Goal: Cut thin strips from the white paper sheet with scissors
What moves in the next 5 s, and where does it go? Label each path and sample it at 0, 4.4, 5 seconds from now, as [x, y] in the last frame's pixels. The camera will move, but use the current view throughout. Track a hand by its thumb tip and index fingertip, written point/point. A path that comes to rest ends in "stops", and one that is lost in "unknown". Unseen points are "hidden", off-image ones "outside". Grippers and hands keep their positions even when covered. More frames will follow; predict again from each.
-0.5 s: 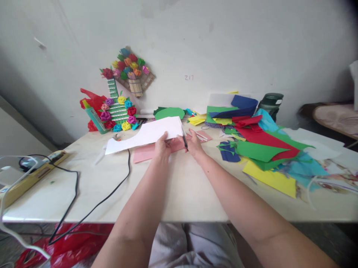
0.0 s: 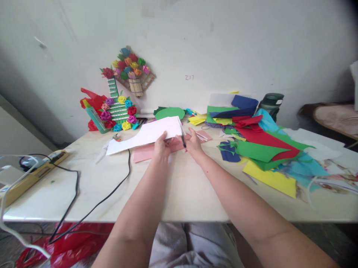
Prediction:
white paper sheet with curved cutout: [153, 132] [170, 119] [184, 108]
black-handled scissors: [183, 139] [199, 131] [197, 132]
left hand: [167, 132]/[166, 131] [175, 138]/[176, 136] [170, 131]/[172, 132]
right hand: [180, 136]/[188, 127] [191, 130]/[192, 128] [189, 130]/[194, 128]

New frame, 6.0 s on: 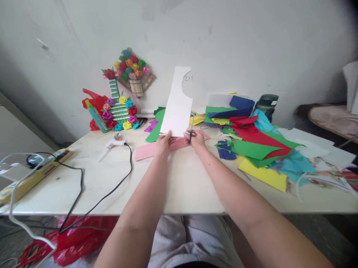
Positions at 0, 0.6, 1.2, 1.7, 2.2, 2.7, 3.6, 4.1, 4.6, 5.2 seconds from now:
white paper sheet with curved cutout: [178, 108] [165, 110] [176, 113] [179, 114] [180, 114] [180, 114] [178, 114] stops
black-handled scissors: [191, 133] [193, 139] [189, 143] [188, 144] stops
left hand: [172, 131]/[171, 133] [158, 131]/[158, 131] [163, 132]/[162, 130] stops
right hand: [184, 132]/[187, 131] [192, 140]/[193, 145] [187, 146]/[188, 150] [184, 148]/[189, 152] stops

